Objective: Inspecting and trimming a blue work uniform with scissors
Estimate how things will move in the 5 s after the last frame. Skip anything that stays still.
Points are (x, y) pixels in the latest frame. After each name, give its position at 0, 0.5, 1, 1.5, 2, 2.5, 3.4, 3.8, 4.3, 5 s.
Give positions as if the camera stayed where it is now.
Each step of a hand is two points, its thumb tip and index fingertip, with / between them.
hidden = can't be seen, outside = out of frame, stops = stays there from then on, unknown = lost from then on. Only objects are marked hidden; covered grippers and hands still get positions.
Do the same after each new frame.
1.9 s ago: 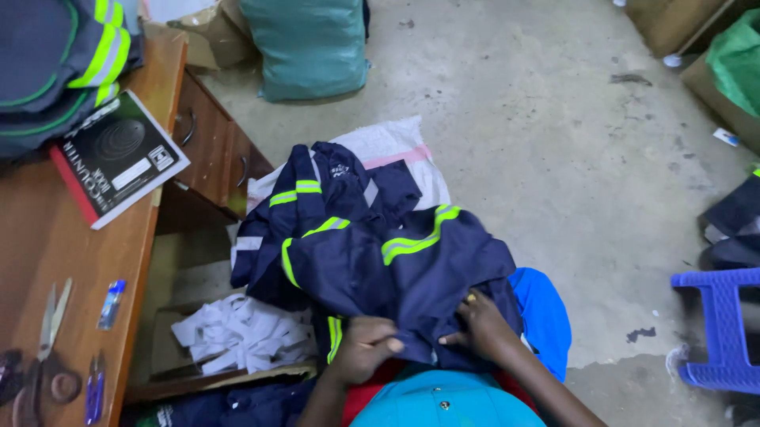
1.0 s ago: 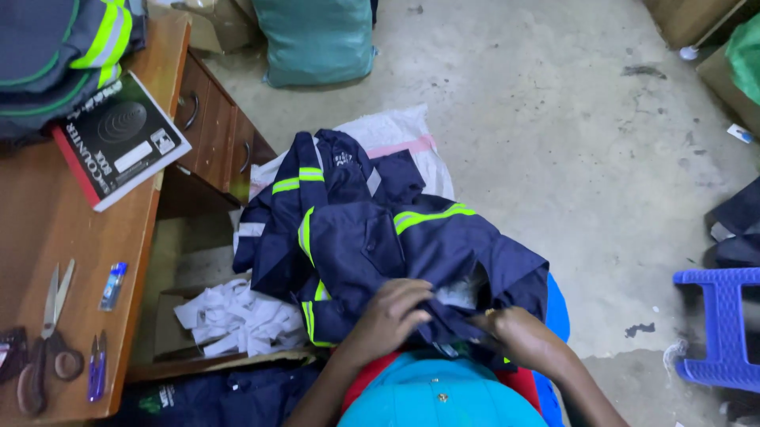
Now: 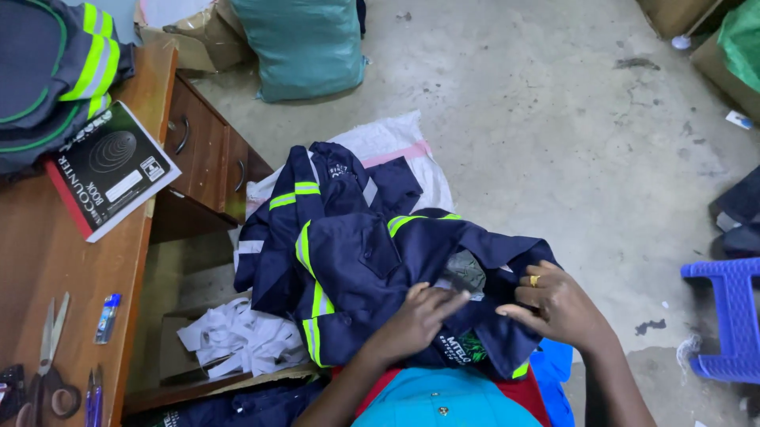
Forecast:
navy coverall with neon reflective stripes: (404, 285) (411, 282) (405, 274) (414, 279) (408, 282) (400, 293) (397, 283) (394, 282) (392, 240) (426, 267)
left hand: (437, 318)/(467, 296) (445, 310)/(442, 308) (496, 294)/(512, 252) (453, 185)/(445, 194) (357, 220)/(360, 220) (436, 258)/(440, 219) (489, 309)/(489, 300) (335, 217)/(330, 204) (273, 167)/(272, 172) (418, 357)/(413, 355)
right hand: (496, 312)/(535, 313) (531, 267)/(532, 290) (519, 287)/(546, 266) (535, 257)/(526, 243) (511, 288)/(507, 239) (548, 302)/(517, 262) (466, 261)/(475, 243) (445, 236)/(468, 228) (467, 127)/(464, 109) (588, 314)/(569, 305)

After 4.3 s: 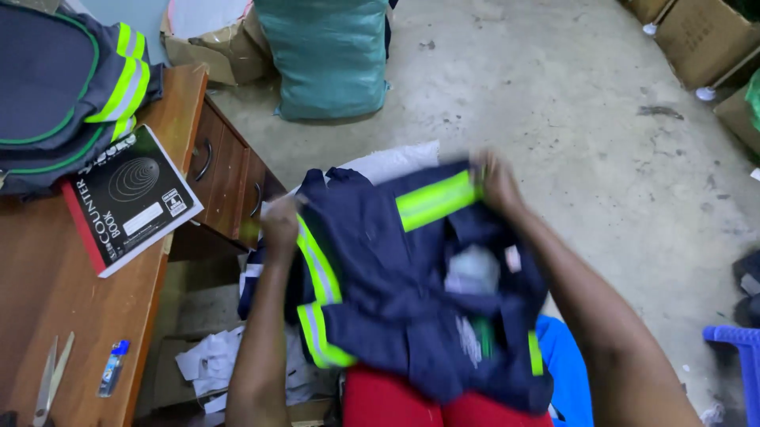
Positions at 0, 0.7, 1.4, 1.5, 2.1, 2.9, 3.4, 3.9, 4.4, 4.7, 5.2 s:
navy coverall with neon reflective stripes: (410, 285) (447, 323) (419, 298) (420, 299) (404, 187) (432, 331) (429, 333) (420, 323) (413, 314) (414, 329) (431, 332)
left hand: (295, 203)/(292, 208) (434, 423)/(428, 420) (333, 338)/(338, 310) (333, 326)/(335, 299) (223, 262)/(209, 240) outside/(314, 422) (280, 406)/(281, 420) (305, 349)/(300, 337) (358, 405)/(389, 385) (329, 405)/(347, 362) (281, 415)/(285, 383)
right hand: (493, 173)/(491, 154) (612, 385)/(590, 370) (539, 348)/(519, 330) (538, 333)/(516, 318) (588, 230)/(584, 232) outside/(559, 422) (454, 392)/(442, 369) (395, 345)/(383, 340) (391, 291)/(374, 298) (422, 287)/(422, 290) (443, 423)/outside

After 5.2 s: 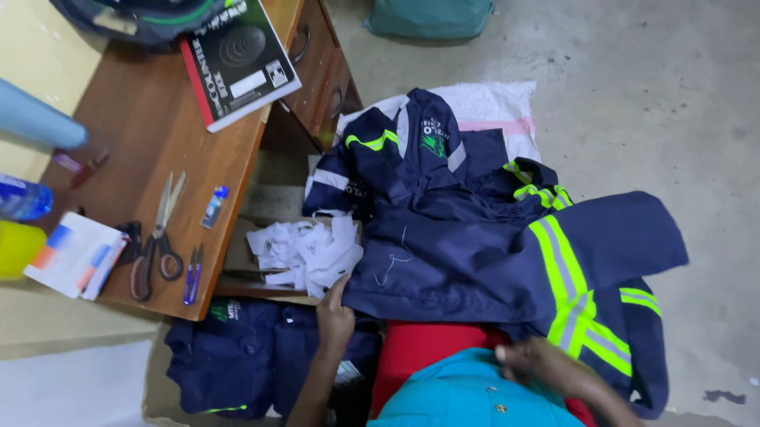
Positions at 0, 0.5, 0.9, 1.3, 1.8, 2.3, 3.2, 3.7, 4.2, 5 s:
navy coverall with neon reflective stripes: (499, 267) (471, 265) (451, 252) (453, 262) (483, 265) (524, 275) (513, 284) (531, 263) (523, 262) (523, 280)
left hand: (338, 301)/(347, 274) (354, 310)/(362, 305) (325, 324)/(327, 314) (330, 332)/(330, 308) (407, 294)/(414, 280) (371, 296)/(384, 273) (448, 318)/(450, 288) (489, 276)/(487, 275) (405, 291)/(416, 274) (474, 279)/(471, 259)
right hand: (499, 345)/(514, 374) (389, 216)/(401, 221) (356, 203)/(374, 210) (405, 219)/(421, 221) (543, 271)/(530, 228) (629, 265)/(623, 253) (664, 303)/(648, 293) (471, 285)/(459, 267) (477, 315)/(465, 296) (630, 269)/(620, 275)

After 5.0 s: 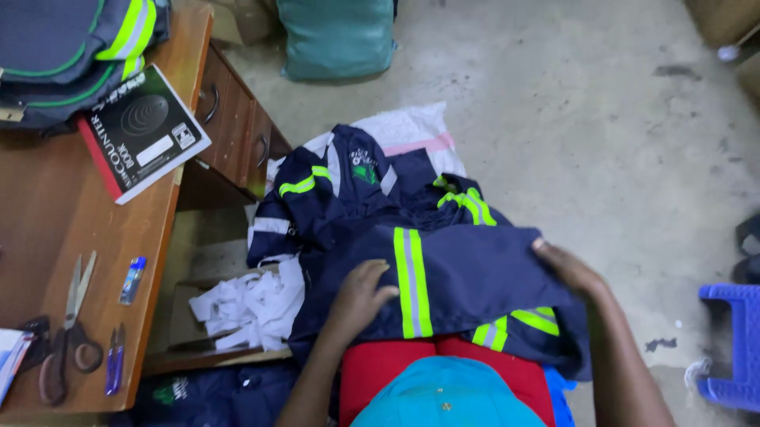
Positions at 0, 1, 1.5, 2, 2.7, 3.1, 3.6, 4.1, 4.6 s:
navy coverall with neon reflective stripes: (439, 279) (462, 288) (453, 279) (449, 265) (446, 262) (439, 268) (435, 266) (443, 294) (440, 288)
left hand: (394, 289)/(389, 271) (417, 289)/(407, 263) (345, 262)/(345, 260) (370, 235)/(366, 229) (351, 277)/(362, 265) (350, 294)/(371, 262) (357, 328)/(371, 287) (357, 363)/(367, 335) (418, 319)/(421, 289)
right hand: (521, 247)/(522, 255) (599, 271)/(602, 278) (584, 259)/(585, 270) (547, 244)/(546, 253) (565, 255)/(562, 265) (557, 281)/(551, 284) (535, 325)/(508, 278) (516, 360)/(516, 358) (454, 296)/(453, 266)

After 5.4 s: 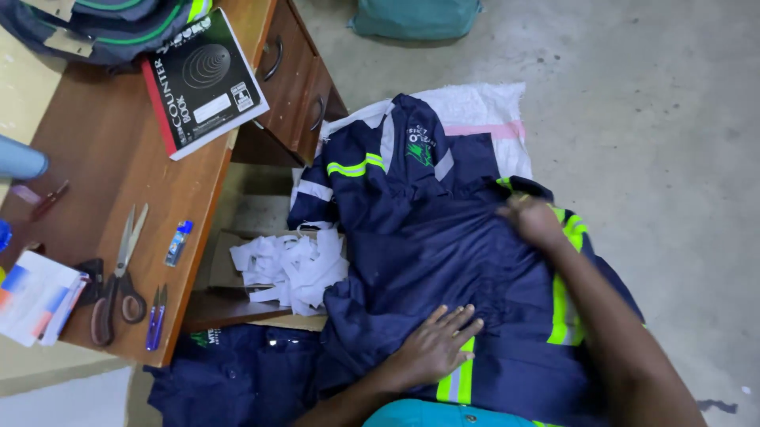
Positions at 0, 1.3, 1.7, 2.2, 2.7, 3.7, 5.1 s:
navy coverall with neon reflective stripes: (475, 291) (474, 274) (474, 270) (475, 276) (482, 285) (494, 311) (506, 310)
left hand: (470, 354)/(480, 322) (317, 225)/(335, 229) (355, 203)/(345, 204) (416, 289)/(426, 284) (392, 272)/(401, 235) (451, 347)/(467, 336) (501, 346)/(532, 335)
right hand: (493, 216)/(505, 213) (501, 202)/(504, 199) (414, 241)/(406, 232) (479, 178)/(478, 175) (470, 271)/(491, 275) (626, 368)/(593, 337) (709, 290)/(653, 319)

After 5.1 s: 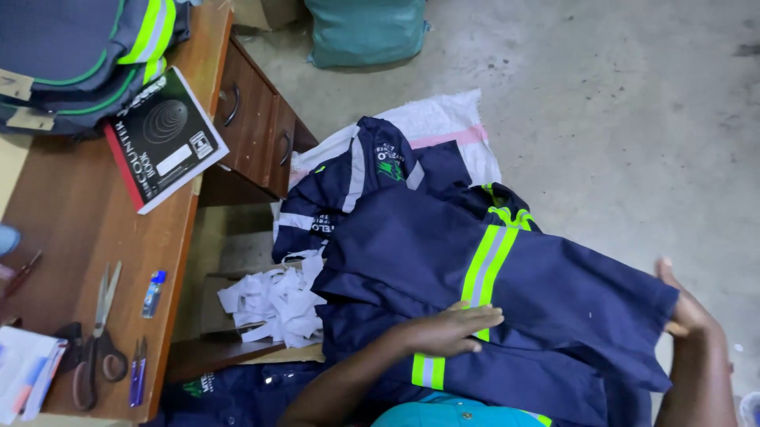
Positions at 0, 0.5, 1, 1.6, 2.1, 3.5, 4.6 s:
navy coverall with neon reflective stripes: (475, 302) (479, 297) (468, 290) (434, 271) (432, 276) (474, 299) (464, 290)
left hand: (473, 337)/(499, 320) (331, 242)/(340, 244) (337, 304)/(315, 266) (306, 307)/(311, 299) (306, 328)/(308, 318) (377, 262)/(377, 241) (342, 261)/(317, 266)
right hand: (648, 248)/(608, 285) (634, 276)/(640, 268) unknown

